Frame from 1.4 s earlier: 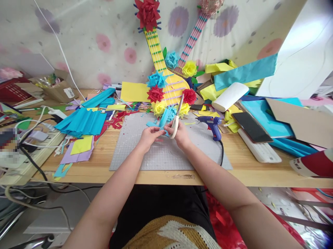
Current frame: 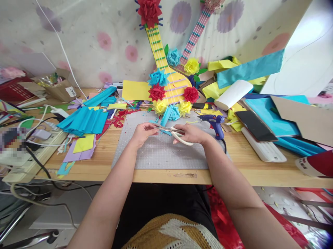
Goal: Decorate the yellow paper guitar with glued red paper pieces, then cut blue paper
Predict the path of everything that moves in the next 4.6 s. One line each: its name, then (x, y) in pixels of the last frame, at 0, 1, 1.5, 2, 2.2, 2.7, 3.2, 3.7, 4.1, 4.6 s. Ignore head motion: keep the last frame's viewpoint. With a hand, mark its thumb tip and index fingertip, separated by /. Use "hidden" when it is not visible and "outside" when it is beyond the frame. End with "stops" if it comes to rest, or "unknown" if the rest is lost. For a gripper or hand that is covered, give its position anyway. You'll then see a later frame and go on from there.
white-handled scissors: (172, 131) (172, 132) (175, 129) (180, 118) stops
small blue paper petal: (159, 129) (157, 129) (158, 130) (147, 125) (143, 129) (142, 131) (140, 131) stops
left hand: (160, 130)/(157, 129) (161, 133)/(160, 129) (161, 131)/(158, 131) (152, 124)/(148, 124) (148, 129)/(143, 128) (144, 134)/(141, 131) (141, 133)/(138, 131) (141, 133)/(139, 131) (143, 127)/(139, 127) (166, 112)/(162, 118)
right hand: (172, 143)/(176, 136) (173, 142)/(178, 137) (175, 136)/(181, 133) (179, 125)/(186, 127) (180, 124)/(185, 125) (181, 124)/(187, 126) (180, 125)/(186, 126) (180, 125)/(186, 127) (180, 124)/(186, 126) (179, 122)/(185, 125)

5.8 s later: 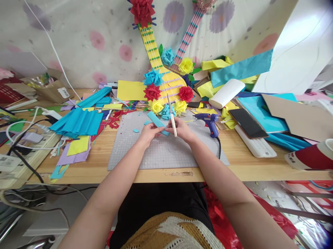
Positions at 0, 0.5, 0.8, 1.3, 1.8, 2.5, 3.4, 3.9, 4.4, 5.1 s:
white-handled scissors: (172, 117) (165, 124) (159, 127) (160, 127) (161, 127) (176, 115) (160, 126) (160, 126) (167, 120) (164, 128)
folded blue paper strip: (157, 121) (140, 120) (140, 123) (141, 123) (141, 122) (158, 117) (139, 121) (141, 122) (142, 119) (143, 114)
left hand: (166, 127)/(162, 126) (146, 116)/(146, 116) (147, 118)/(147, 117) (150, 120)/(150, 119) (150, 119)/(149, 119) (164, 125)/(159, 121) (148, 117)/(148, 117) (151, 119)/(152, 118) (155, 119)/(152, 120) (155, 118)/(149, 117)
right hand: (164, 130)/(169, 124) (161, 133)/(167, 130) (155, 138)/(164, 132) (157, 137)/(166, 131) (160, 132)/(166, 131) (165, 125)/(171, 123) (157, 136)/(164, 130) (157, 134)/(165, 130) (163, 127)/(169, 127) (161, 136)/(169, 133)

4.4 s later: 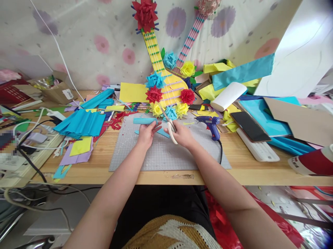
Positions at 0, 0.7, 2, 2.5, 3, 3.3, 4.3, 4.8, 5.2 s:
white-handled scissors: (169, 122) (165, 130) (164, 129) (166, 129) (168, 130) (169, 130) stops
folded blue paper strip: (144, 121) (145, 116) (146, 117) (147, 115) (149, 115) stops
right hand: (165, 129)/(170, 129) (163, 138)/(170, 135) (162, 136)/(169, 136) (164, 138)/(171, 137) (166, 136)/(172, 138) (167, 137)/(172, 138) (168, 138)/(173, 139) stops

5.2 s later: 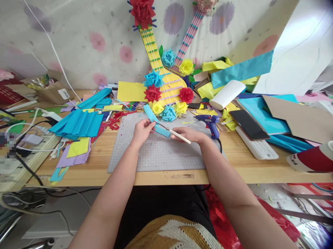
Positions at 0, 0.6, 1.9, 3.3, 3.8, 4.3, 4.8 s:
white-handled scissors: (171, 131) (171, 131) (170, 131) (179, 116) (179, 116) stops
folded blue paper strip: (150, 114) (151, 114) (151, 114) (173, 122) (164, 117) stops
left hand: (158, 122)/(154, 124) (158, 122)/(154, 124) (158, 122)/(154, 124) (166, 131)/(165, 128) (167, 128)/(161, 127) stops
right hand: (170, 137)/(174, 139) (170, 137)/(175, 139) (170, 138)/(176, 139) (170, 127)/(173, 128) (166, 127)/(173, 123) stops

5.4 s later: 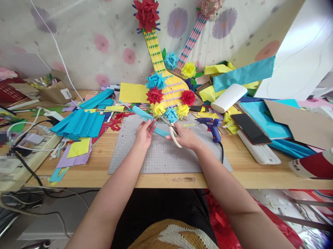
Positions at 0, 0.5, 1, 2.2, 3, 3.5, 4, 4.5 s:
white-handled scissors: (171, 127) (166, 129) (167, 130) (170, 132) (171, 132) (172, 132) (175, 132) (177, 132)
folded blue paper strip: (143, 113) (150, 113) (149, 116) (150, 117) (151, 118) (152, 117) (154, 116) (157, 116)
left hand: (151, 120)/(147, 122) (158, 123)/(152, 124) (158, 123)/(151, 126) (159, 125)/(151, 126) (159, 126)/(153, 127) (159, 124)/(149, 125) (163, 126)/(151, 125) (164, 126)/(152, 124)
right hand: (166, 137)/(173, 131) (163, 140)/(171, 139) (165, 139)/(172, 140) (168, 139)/(171, 141) (171, 138)/(173, 140) (171, 139)/(174, 139) (176, 139)/(180, 139) (177, 139)/(182, 139)

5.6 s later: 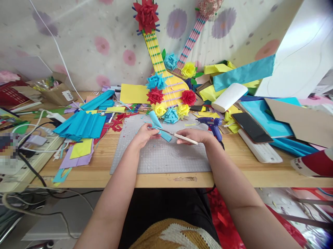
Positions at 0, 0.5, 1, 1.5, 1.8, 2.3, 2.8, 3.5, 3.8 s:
white-handled scissors: (175, 135) (175, 133) (180, 135) (174, 126) (173, 121) (181, 118) (176, 128) (174, 131) (174, 131)
folded blue paper strip: (155, 120) (155, 124) (166, 136) stops
small blue paper cutout: hidden (161, 138) (156, 129) (159, 129) (163, 133) (165, 128) (163, 127) stops
left hand: (161, 131)/(153, 127) (163, 137)/(153, 130) (160, 130)/(148, 125) (163, 132)/(152, 125) (167, 137)/(157, 128) (169, 129)/(158, 127) (164, 127)/(153, 125) stops
right hand: (175, 143)/(181, 142) (175, 143)/(181, 140) (180, 144)/(187, 139) (167, 135)/(175, 132) (164, 136)/(170, 130) (167, 126)/(175, 124) (171, 134)/(178, 132) (171, 140)/(179, 136) (172, 140)/(179, 136)

